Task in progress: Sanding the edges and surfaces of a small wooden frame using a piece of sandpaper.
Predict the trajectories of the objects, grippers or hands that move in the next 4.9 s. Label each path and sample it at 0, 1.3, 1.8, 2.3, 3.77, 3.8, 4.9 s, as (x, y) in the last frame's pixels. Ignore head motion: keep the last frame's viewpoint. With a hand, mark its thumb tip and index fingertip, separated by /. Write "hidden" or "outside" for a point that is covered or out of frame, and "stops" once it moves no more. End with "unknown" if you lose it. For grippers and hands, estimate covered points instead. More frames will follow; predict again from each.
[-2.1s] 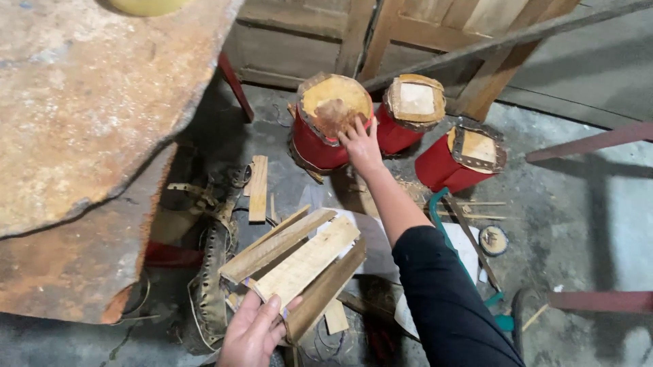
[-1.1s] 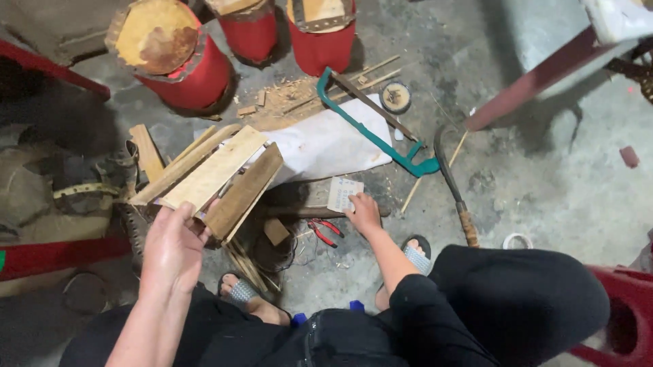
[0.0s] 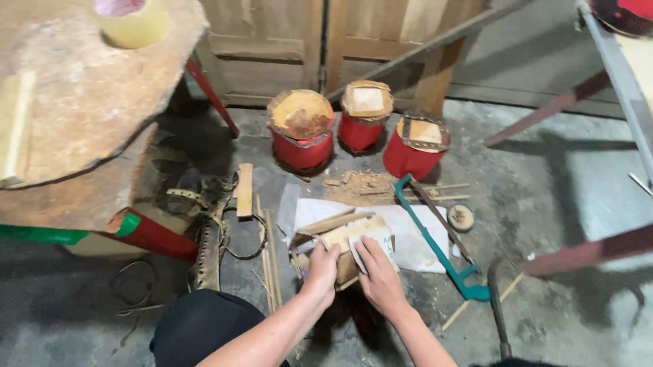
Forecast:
small wooden slat frame: (339, 245) (350, 252) (342, 255) (350, 253) (317, 220) (317, 220) (307, 238)
piece of sandpaper: (369, 250) (400, 240) (371, 245) (355, 249) (412, 290) stops
teal hacksaw: (439, 236) (439, 236) (439, 236) (439, 236) (432, 236) (432, 236) (398, 232)
left hand: (338, 246)/(339, 236) (342, 250)/(335, 239) (346, 265)/(339, 248) (353, 270)/(353, 265) (307, 243)/(300, 250) (306, 243)/(299, 250) (317, 280)/(308, 273)
right hand: (365, 269)/(357, 244) (394, 254)/(381, 237) (377, 261)/(370, 241) (356, 264)/(355, 248) (444, 272)/(444, 266) (444, 272)/(444, 268) (451, 252)/(451, 252)

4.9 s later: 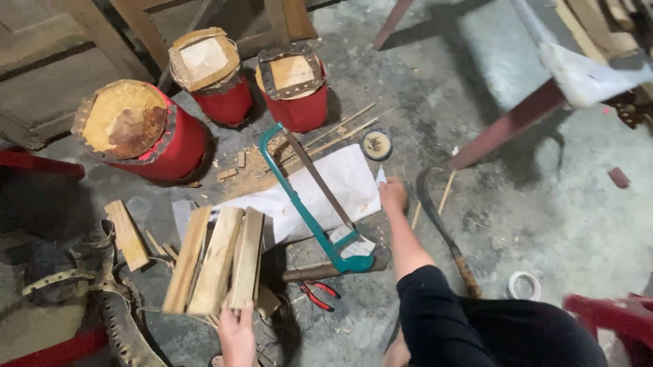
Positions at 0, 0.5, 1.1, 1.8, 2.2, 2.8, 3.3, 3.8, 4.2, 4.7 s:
small wooden slat frame: (216, 261) (214, 264) (144, 284) (182, 285) (167, 281) (156, 287) (247, 262) (391, 227) (406, 216) (407, 221)
small white glue bottle: (381, 177) (384, 177) (355, 177) (308, 235) (329, 232) (350, 235) (397, 208) (434, 232) (397, 242) (359, 234)
left hand: (247, 301)/(238, 294) (232, 305)/(226, 294) (180, 288)/(173, 286) (226, 296)/(226, 291) (180, 299)/(182, 298) (170, 301)/(164, 302) (256, 304)/(244, 292) (387, 257)/(380, 244) (395, 264)/(395, 258) (360, 248)/(363, 240)
right hand: (382, 184)/(383, 182) (385, 181)/(389, 184) (351, 181)/(357, 177) (306, 233)/(310, 225) (329, 227)/(333, 219) (351, 230)/(351, 223) (404, 215)/(403, 207) (436, 238)/(441, 228) (392, 244)/(391, 232) (365, 237)/(361, 226)

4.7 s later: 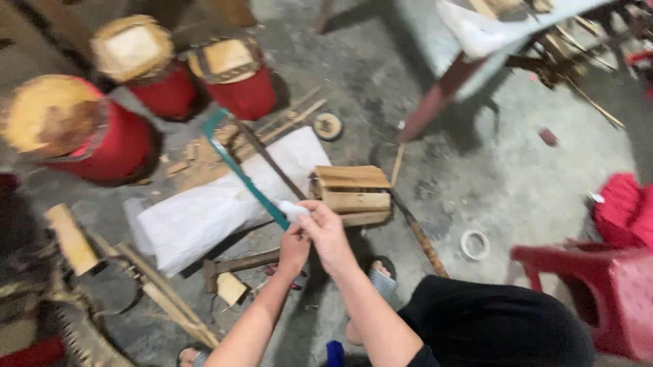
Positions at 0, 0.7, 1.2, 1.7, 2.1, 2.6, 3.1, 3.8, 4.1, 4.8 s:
small white glue bottle: (293, 211) (218, 264) (212, 272) (262, 218) (271, 226) (271, 233) (257, 242) (251, 246) (247, 248) (271, 234)
perforated leather strip: (77, 336) (77, 336) (77, 336) (77, 336) (77, 336) (103, 341) (126, 313) (108, 301) (85, 298) (99, 310)
left hand: (308, 229)/(311, 222) (59, 300)/(90, 285) (84, 286)/(97, 280) (187, 319)/(187, 346) (48, 358)/(43, 353) (123, 350)/outside (140, 337)/(111, 345) (93, 324)/(71, 329) (87, 298)/(57, 305) (176, 242)/(182, 239)
right hand: (302, 215)/(298, 205) (225, 264)/(215, 255) (223, 272)/(211, 262) (258, 219)/(258, 207) (273, 227)/(273, 218) (275, 233)/(273, 225) (260, 242)/(260, 234) (253, 245)/(255, 238) (249, 248)/(250, 240) (274, 235)/(274, 226)

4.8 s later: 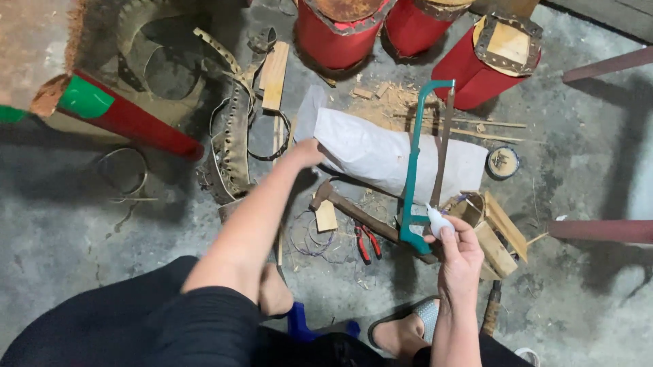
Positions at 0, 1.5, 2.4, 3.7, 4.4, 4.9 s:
small white glue bottle: (439, 222) (411, 229) (372, 245) outside (609, 261) (473, 206)
left hand: (329, 152)/(327, 151) (235, 268)/(236, 261) (209, 248)/(227, 203) (229, 183)/(250, 165) (313, 177)/(311, 159) (348, 147)/(343, 125)
right hand: (445, 227)/(444, 218) (409, 241)/(411, 230) (375, 252)/(378, 252) outside (590, 263)/(586, 261) (468, 199)/(464, 199)

